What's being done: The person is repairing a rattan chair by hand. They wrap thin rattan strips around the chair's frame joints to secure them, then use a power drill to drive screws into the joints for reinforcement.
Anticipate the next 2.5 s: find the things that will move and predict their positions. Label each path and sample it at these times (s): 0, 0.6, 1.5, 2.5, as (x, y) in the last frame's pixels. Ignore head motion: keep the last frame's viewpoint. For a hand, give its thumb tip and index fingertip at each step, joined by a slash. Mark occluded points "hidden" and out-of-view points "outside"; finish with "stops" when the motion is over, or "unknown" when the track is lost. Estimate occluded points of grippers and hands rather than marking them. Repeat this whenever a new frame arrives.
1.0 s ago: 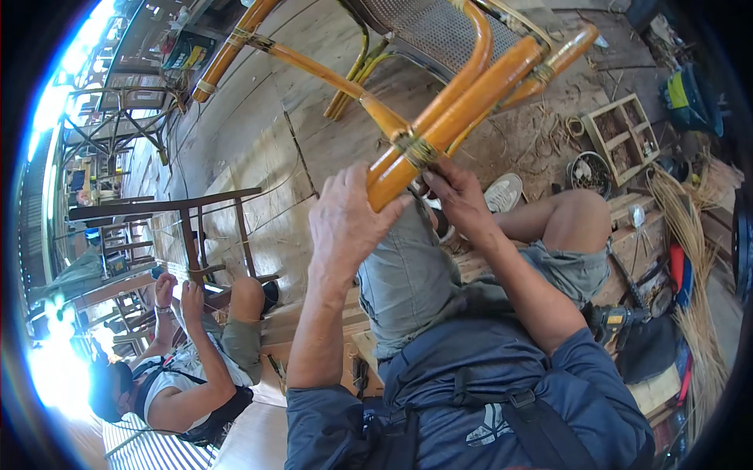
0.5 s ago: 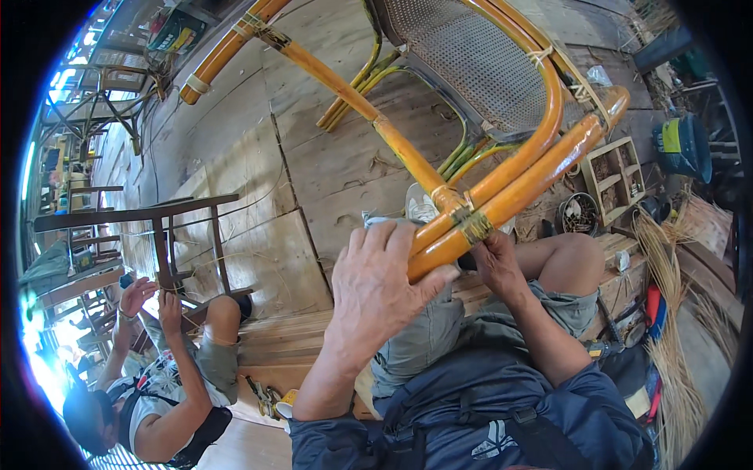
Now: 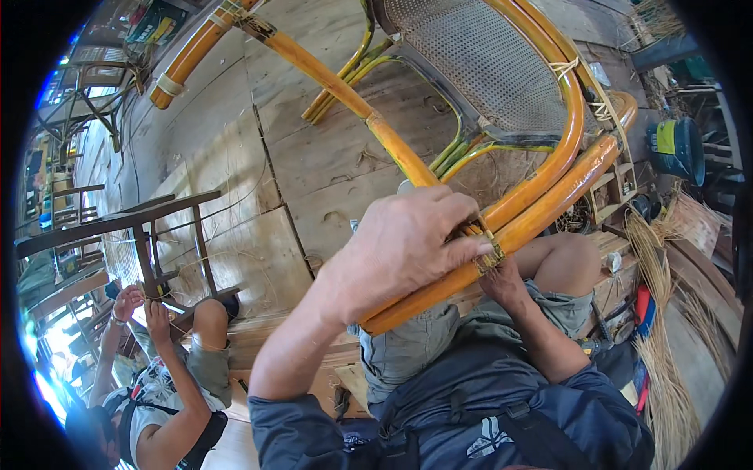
orange rattan chair frame: (418, 174) (417, 170) (436, 200) (447, 161)
thin rattan binding strip: (489, 244) (483, 244) (494, 260) (425, 216)
left hand: (480, 250)/(462, 218) (465, 207)/(464, 218) (425, 320)/(395, 276) (387, 265)/(360, 232)
right hand: (468, 251)/(457, 245) (462, 258)/(460, 246) (475, 275)/(474, 260) (441, 235)/(431, 250)

